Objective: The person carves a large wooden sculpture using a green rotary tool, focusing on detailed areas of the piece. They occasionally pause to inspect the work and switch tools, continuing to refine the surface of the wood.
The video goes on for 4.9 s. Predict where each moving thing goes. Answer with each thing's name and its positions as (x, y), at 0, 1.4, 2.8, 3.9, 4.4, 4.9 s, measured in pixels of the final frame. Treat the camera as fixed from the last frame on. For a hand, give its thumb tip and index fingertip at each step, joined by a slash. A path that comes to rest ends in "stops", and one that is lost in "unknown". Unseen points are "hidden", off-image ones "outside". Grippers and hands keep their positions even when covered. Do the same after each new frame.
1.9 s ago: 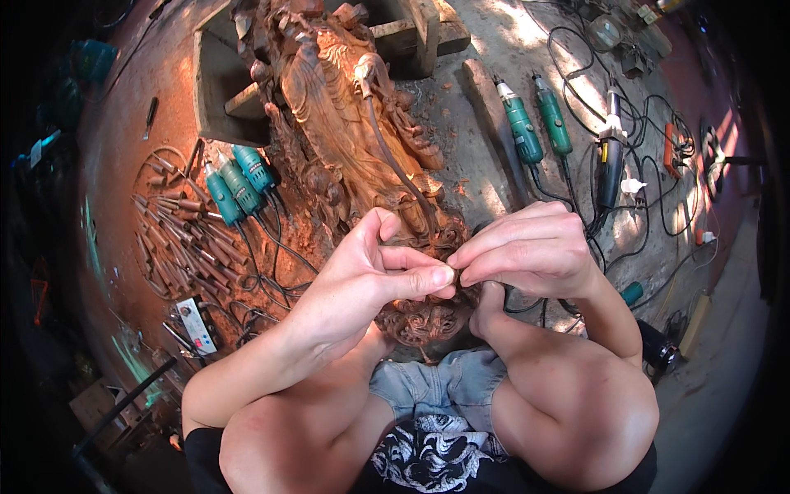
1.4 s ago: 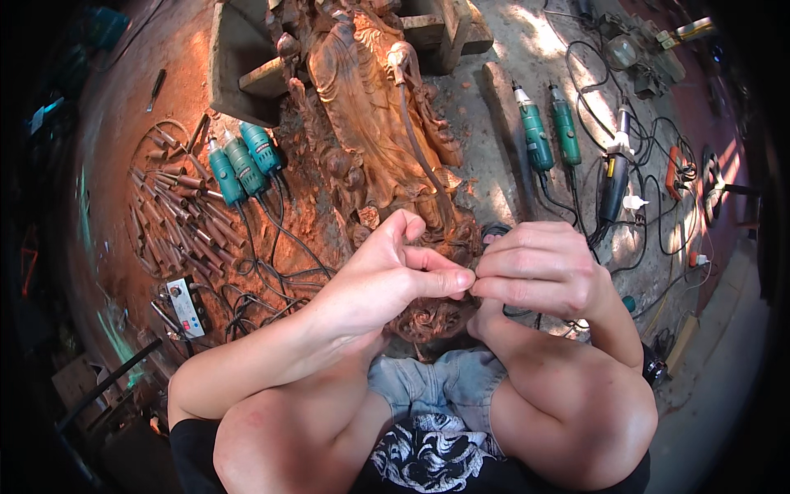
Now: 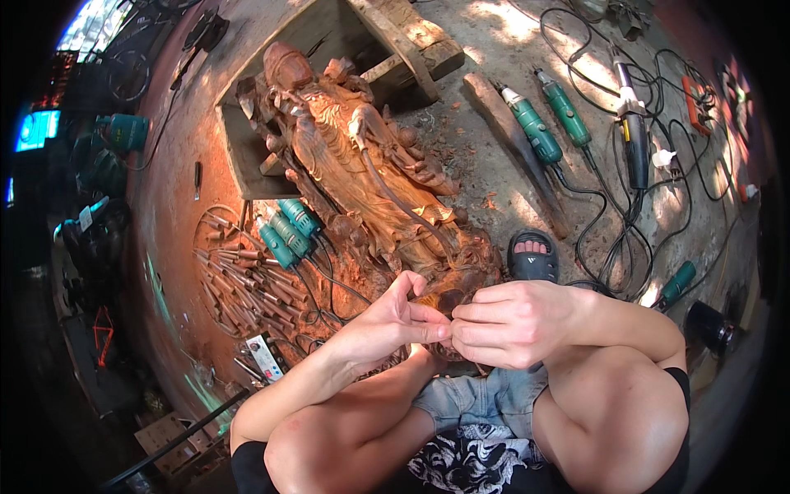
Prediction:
teal rotary tool with grey neck: (276, 245) (276, 245) (293, 216) (436, 274) (492, 374) (539, 339)
left hand: (445, 328)/(421, 292) (374, 305)/(370, 260) (290, 221)/(282, 239) (465, 345)/(459, 279) (520, 347)/(539, 303) (490, 350)/(535, 321)
right hand: (475, 344)/(477, 338) (547, 387)/(520, 384) (657, 316)/(657, 273) (459, 373)/(478, 239) (560, 423)/(557, 337) (539, 373)/(538, 314)

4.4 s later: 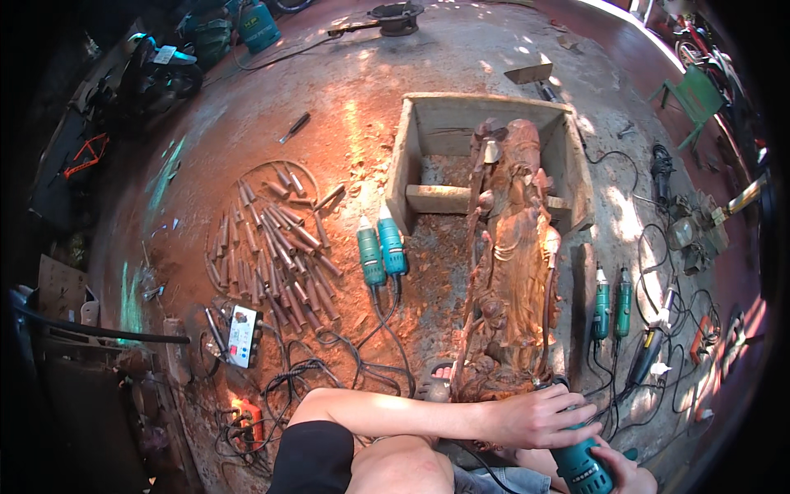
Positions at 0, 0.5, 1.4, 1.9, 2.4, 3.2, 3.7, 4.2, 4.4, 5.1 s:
teal rotary tool with grey neck: (576, 452) (605, 449) (552, 374) (542, 363) (538, 361) (539, 366) (536, 355) (535, 356) (538, 358) (541, 353)
left hand: (560, 448)/(594, 421) (560, 442)/(614, 424) (552, 412)/(564, 394) (553, 404)/(564, 388) (554, 408)/(564, 390) (562, 415)/(571, 400) (558, 405)/(567, 387) stops
right hand: outside/(593, 445) (561, 470)/(571, 432) (545, 479)/(575, 449) (544, 476)/(577, 446) (554, 478)/(576, 444) (570, 465)/(590, 446) (558, 457)/(582, 429) (561, 466)/(585, 426) (549, 482)/(589, 426) (545, 486)/(589, 420)

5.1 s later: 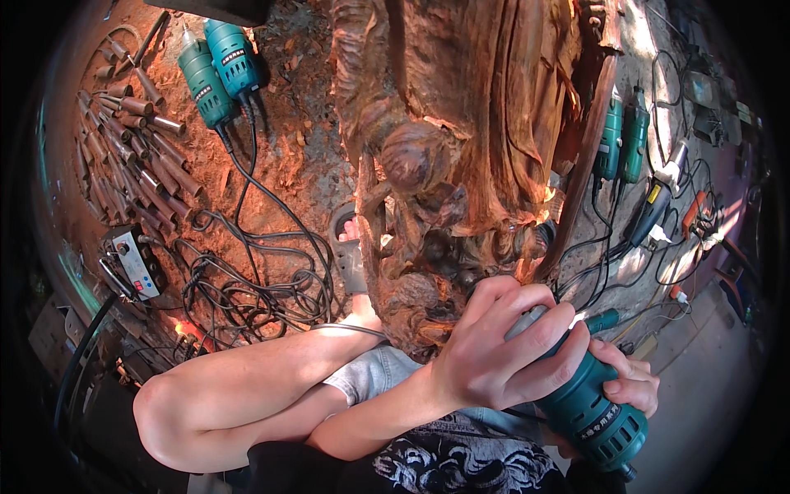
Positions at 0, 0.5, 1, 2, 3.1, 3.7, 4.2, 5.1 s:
teal rotary tool with grey neck: (571, 389) (576, 385) (578, 387) (576, 392) (564, 396) (568, 392) (568, 396) (561, 414)
left hand: (555, 351)/(584, 330) (555, 355)/(584, 326) (557, 352)/(586, 325) (562, 356)/(590, 331) (554, 351)/(584, 332) (554, 359)/(583, 335) (559, 363)/(585, 338) (565, 381)/(585, 364)
right hand: (524, 452)/(601, 391) (533, 463)/(604, 390) (540, 446)/(618, 387) (576, 405)/(609, 389) (529, 443)/(591, 399) (575, 416)/(594, 398) (568, 400)/(598, 398) (530, 451)/(602, 425)

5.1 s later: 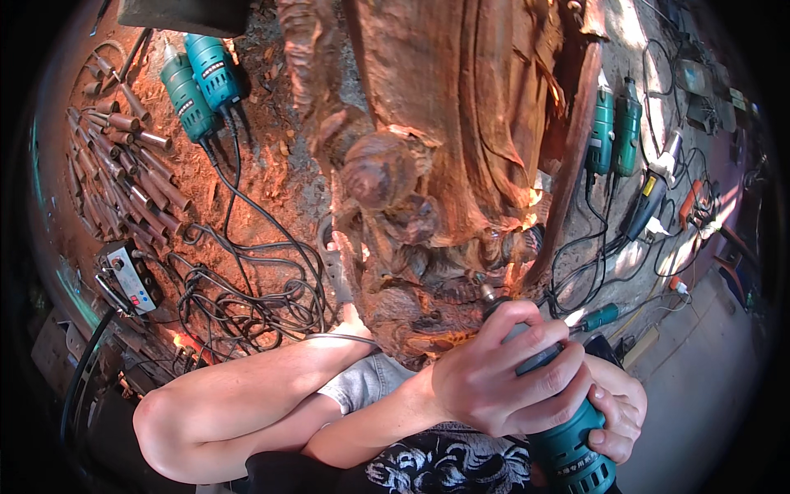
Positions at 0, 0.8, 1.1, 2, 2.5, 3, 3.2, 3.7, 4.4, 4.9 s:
teal rotary tool with grey neck: (558, 420) (557, 415) (557, 413) (561, 409) (556, 409) (553, 403) (550, 401) (553, 401) stops
left hand: (560, 388)/(580, 370) (556, 380)/(577, 361) (554, 379)/(575, 359) (553, 376)/(576, 352) (554, 367)/(579, 351) (555, 342)/(580, 350) (553, 341)/(576, 345) (555, 350)/(573, 346) (550, 355)/(574, 339) (555, 346)/(581, 338)
right hand: (528, 456)/(601, 429) (526, 447)/(598, 426) (511, 458)/(592, 426) (516, 464)/(601, 415) (515, 434)/(592, 411) (536, 402)/(590, 404) (552, 381)/(587, 396) (528, 416)/(592, 403) (518, 449)/(596, 405) (564, 405)/(586, 415)

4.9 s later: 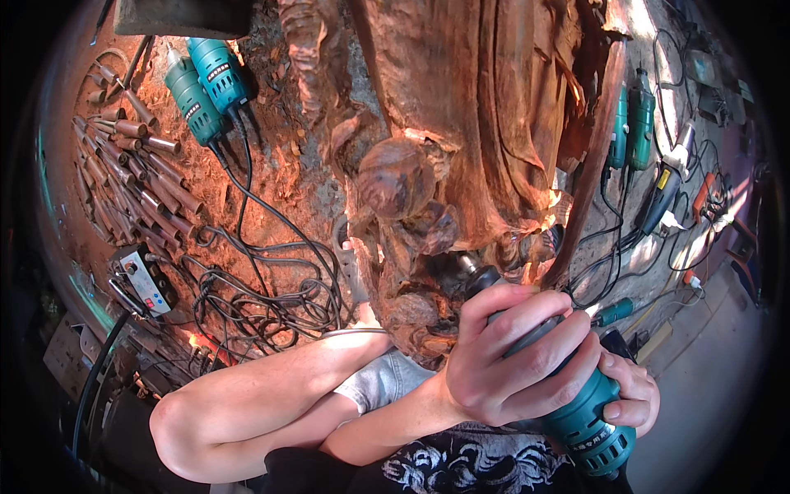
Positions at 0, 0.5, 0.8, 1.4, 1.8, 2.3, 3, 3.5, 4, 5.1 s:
teal rotary tool with grey neck: (568, 398) (566, 414) (565, 450) (528, 410) (548, 392) (555, 396) (561, 396) (571, 385) (575, 385) (576, 389)
left hand: (569, 348)/(595, 342) (564, 367)/(589, 363) (574, 426)/(598, 426) (538, 382)/(563, 381) (550, 362)/(577, 352) (554, 361)/(582, 352) (557, 367)/(583, 350) (565, 354)/(588, 347) (568, 359)/(588, 348) (570, 364)/(592, 347)
right hand: (577, 404)/(598, 416) (582, 432)/(607, 428) (563, 452)/(614, 441) (497, 460)/(534, 442) (558, 427)/(580, 414) (555, 418)/(580, 420) (565, 411)/(586, 418) (549, 440)/(591, 415) (540, 430)/(594, 415) (540, 435)/(599, 411)

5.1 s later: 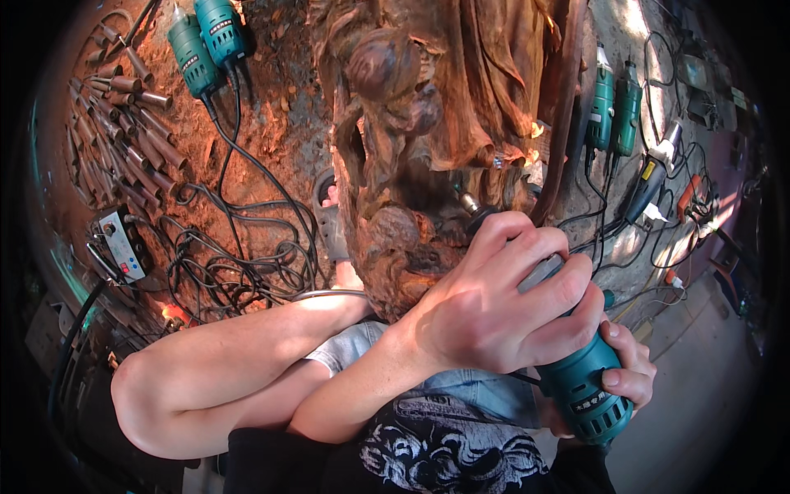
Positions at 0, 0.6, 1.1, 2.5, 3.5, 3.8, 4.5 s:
teal rotary tool with grey neck: (569, 351) (564, 364) (567, 350) (572, 364) (568, 370) (569, 368) (565, 360)
left hand: (562, 320)/(586, 296) (569, 327)/(592, 313) (561, 316)/(586, 293) (569, 328)/(593, 306) (566, 335)/(592, 310) (568, 332)/(591, 308) (565, 318)/(592, 307)
right hand: (529, 409)/(595, 377) (527, 424)/(594, 396) (528, 428)/(596, 381) (528, 427)/(599, 390) (531, 424)/(603, 390) (534, 410)/(603, 388) (549, 396)/(591, 390)

